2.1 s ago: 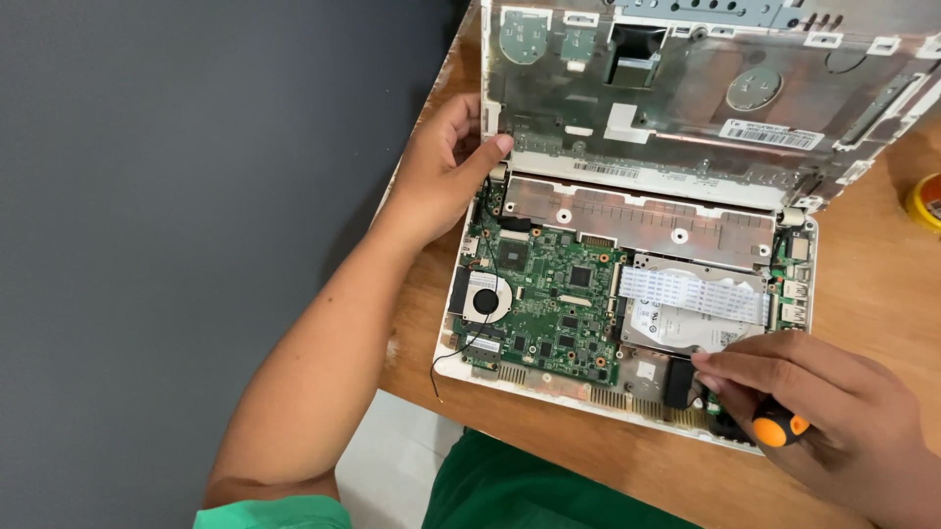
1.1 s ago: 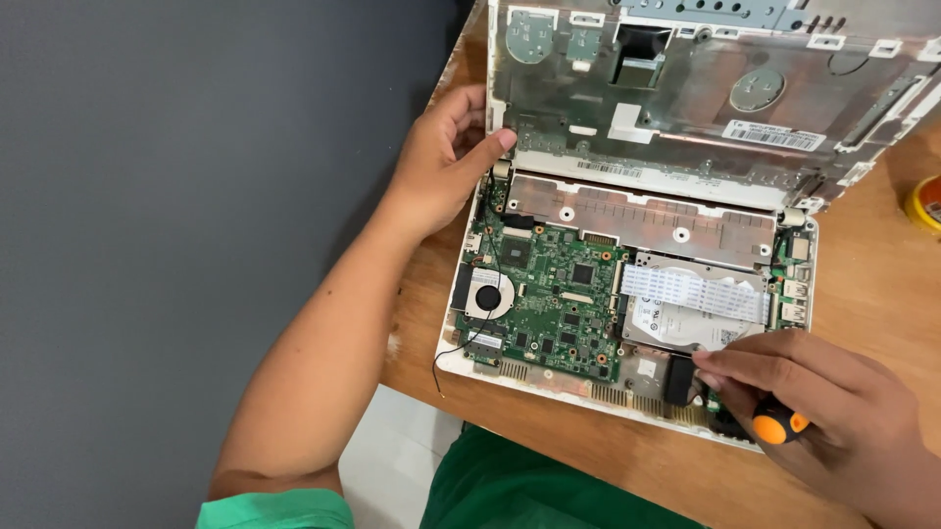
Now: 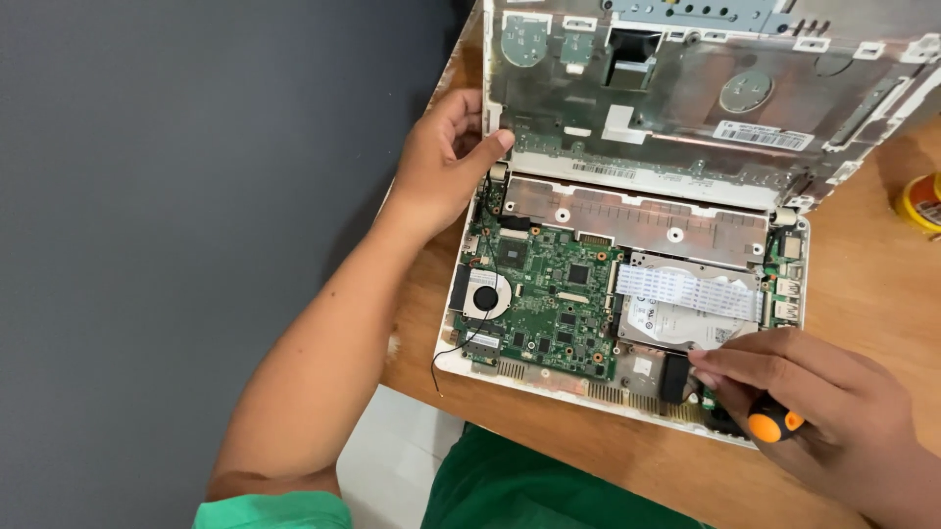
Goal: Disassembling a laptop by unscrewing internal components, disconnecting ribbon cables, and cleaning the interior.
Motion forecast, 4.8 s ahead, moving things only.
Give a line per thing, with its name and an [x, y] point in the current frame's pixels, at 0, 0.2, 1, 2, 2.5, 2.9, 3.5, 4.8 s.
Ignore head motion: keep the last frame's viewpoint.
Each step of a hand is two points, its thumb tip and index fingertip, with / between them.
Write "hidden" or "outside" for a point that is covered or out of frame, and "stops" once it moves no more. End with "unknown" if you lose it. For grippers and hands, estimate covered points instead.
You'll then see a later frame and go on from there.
left hand: [511, 134]/[507, 111] [512, 135]/[508, 110] [503, 122]/[508, 107] [502, 117]/[505, 116] [500, 119]/[506, 111] [496, 129]/[508, 107] [495, 148]/[506, 109] [501, 144]/[509, 108]
right hand: [713, 380]/[702, 366] [711, 376]/[704, 364] [711, 370]/[702, 362] [710, 376]/[699, 366] [708, 374]/[700, 362] [706, 370]/[699, 360] [707, 369]/[698, 361] [742, 363]/[726, 353]

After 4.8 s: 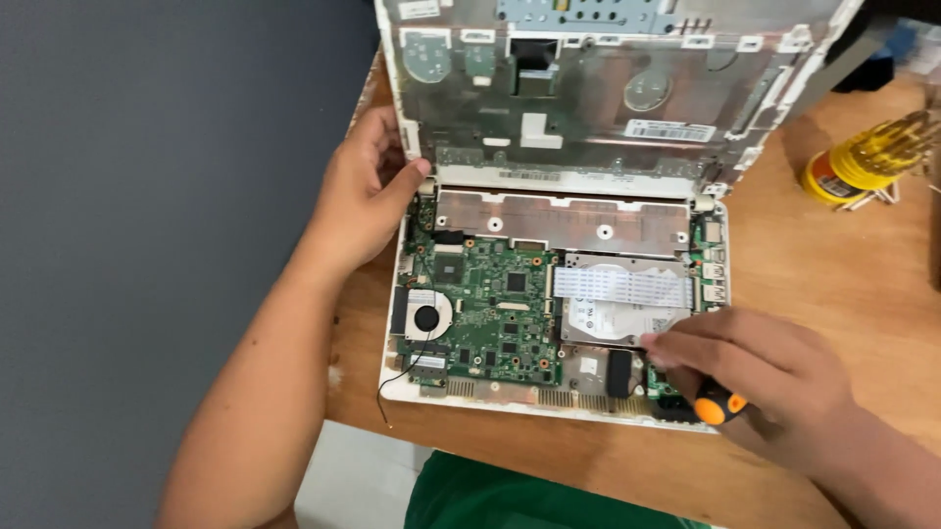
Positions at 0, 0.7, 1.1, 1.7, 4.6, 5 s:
orange and black screwdriver: [718, 403] [714, 244] [712, 244] [710, 253] [731, 273] [736, 269]
laptop lid with metal-backed top cover: [595, 88] [584, 80] [578, 83] [574, 80] hidden [592, 95]
left hand: [422, 162]/[425, 124] [538, 228]/[541, 125] [536, 218]/[538, 128] [520, 205]/[525, 131] unknown
right hand: [673, 358]/[657, 349] [706, 245]/[704, 153] [710, 249]/[702, 154] [711, 255]/[708, 157] [692, 262]/[699, 202] [705, 257]/[703, 200]

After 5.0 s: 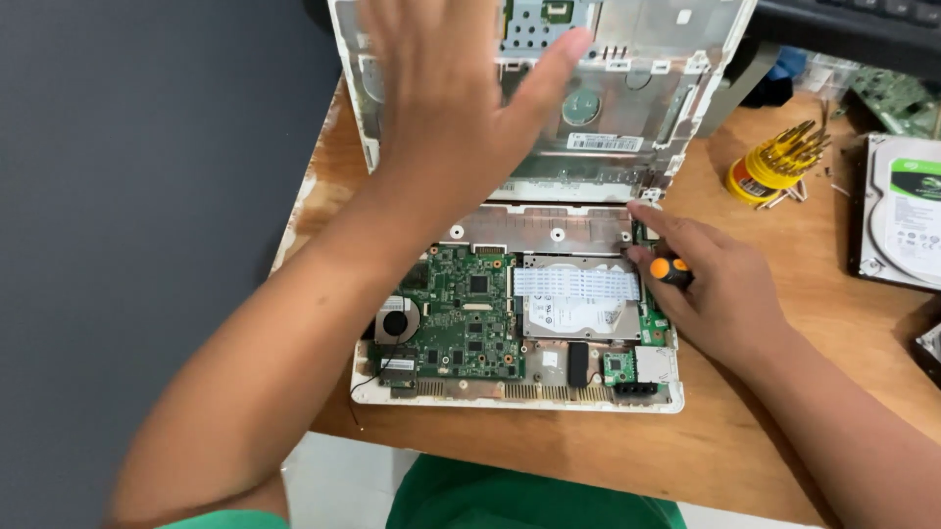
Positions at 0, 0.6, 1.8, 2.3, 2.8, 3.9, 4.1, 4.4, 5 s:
orange and black screwdriver: [670, 270] [653, 290] [640, 352] [636, 346] [635, 347] [636, 350] [636, 348] [640, 346] [620, 384]
left hand: [561, 46]/outside [506, 263]/[503, 245] [481, 252]/[499, 247] [498, 269]/[493, 249] [501, 270]/[494, 252] [494, 264]/[494, 262] [490, 262]/[492, 265] [492, 266]/[488, 267] [397, 168]/[385, 187]
right hand: [644, 261]/[637, 210] [660, 291]/[610, 230] [659, 335]/[586, 298] [649, 331]/[582, 294] [642, 326]/[581, 295] [657, 331]/[581, 294] [655, 332]/[583, 296] [649, 335]/[584, 298] [620, 336]/[556, 320]

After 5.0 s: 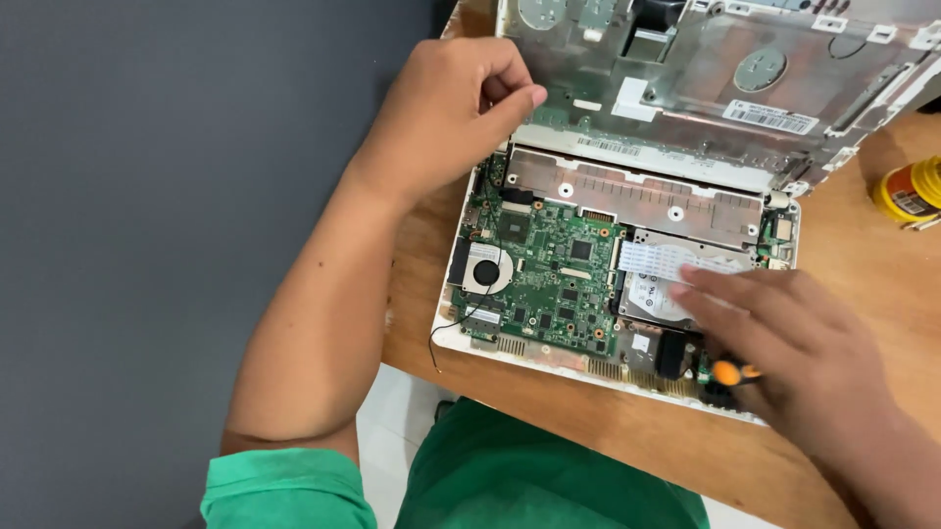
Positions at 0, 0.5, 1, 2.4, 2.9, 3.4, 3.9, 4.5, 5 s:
orange and black screwdriver: [735, 373] [663, 375] [667, 382] [654, 417] [650, 417] [757, 379] [773, 361] [766, 356] [750, 409]
left hand: [538, 93]/[519, 113] [531, 99]/[511, 122] [531, 119]/[495, 153] [603, 281]/[630, 246] [599, 284]/[624, 248] [612, 278]/[634, 245] [622, 267]/[642, 242] [625, 265]/[639, 250] [635, 252]/[653, 236]
right hand: [739, 324]/[677, 293] [671, 339]/[610, 295] [671, 345]/[613, 307] [640, 376]/[604, 343] [637, 377]/[603, 343] [736, 334]/[699, 293] [753, 341]/[723, 285] [755, 349]/[715, 285] [772, 377]/[700, 344]

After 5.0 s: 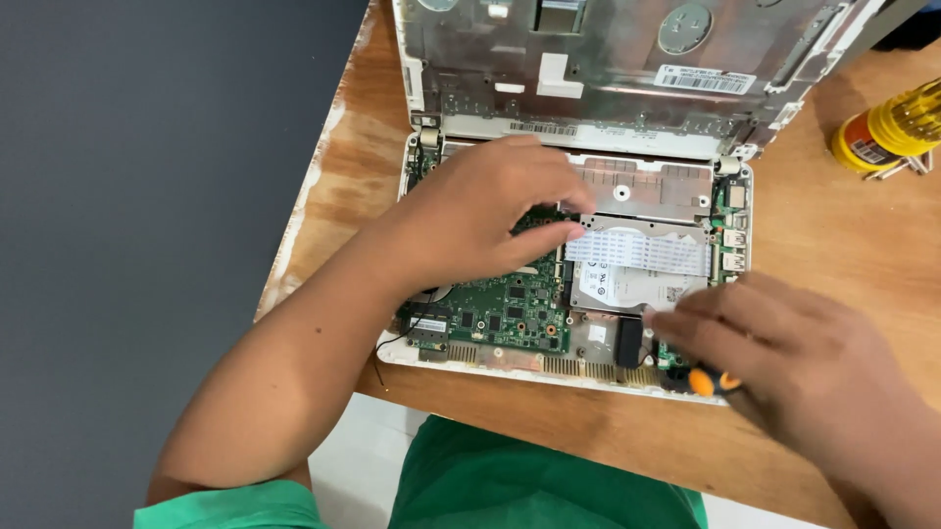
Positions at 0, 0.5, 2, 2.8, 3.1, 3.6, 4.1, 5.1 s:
orange and black screwdriver: [713, 382] [706, 382] [792, 428] [660, 415] [656, 418] [670, 449] [831, 291] [742, 396]
left hand: [576, 233]/[594, 214] [600, 287]/[592, 288] [600, 323]/[607, 329] [597, 326]/[609, 331] [597, 329]/[611, 330] [595, 337]/[608, 334] [601, 349]/[633, 336] [607, 338]/[628, 325]
right hand: [736, 345]/[657, 320] [707, 374]/[658, 328] [769, 470]/[746, 407] [631, 491]/[657, 449] [621, 491]/[655, 445] [680, 482]/[676, 459] [905, 277]/[840, 275] [712, 384]/[705, 371]

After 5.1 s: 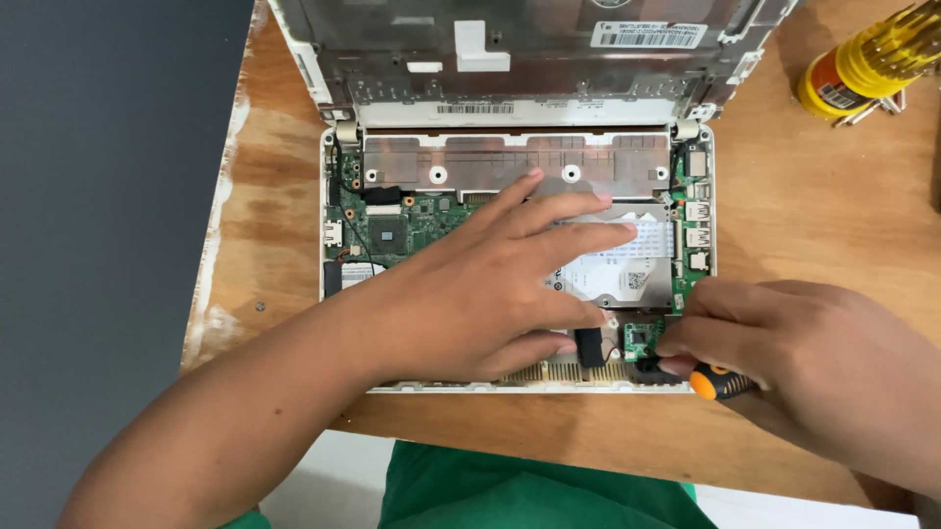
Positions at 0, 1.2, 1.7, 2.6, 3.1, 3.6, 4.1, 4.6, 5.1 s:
orange and black screwdriver: [720, 382] [703, 386] [707, 384] [701, 378] [703, 380] [764, 328] [745, 335] [734, 335] [736, 338]
left hand: [570, 346]/[593, 328] [568, 351]/[580, 336] [565, 354]/[586, 335] [569, 357]/[595, 332] [570, 357]/[591, 333] [575, 354]/[581, 332] [573, 357]/[572, 335] [576, 285]/[604, 249] [558, 261]/[572, 249]
right hand: [689, 372]/[681, 358] [690, 384]/[674, 371] [665, 374]/[667, 363] [685, 377]/[664, 369] [686, 372]/[667, 372] [715, 326]/[702, 316] [704, 345]/[687, 319] [688, 350]/[692, 327] [691, 345]/[683, 305]

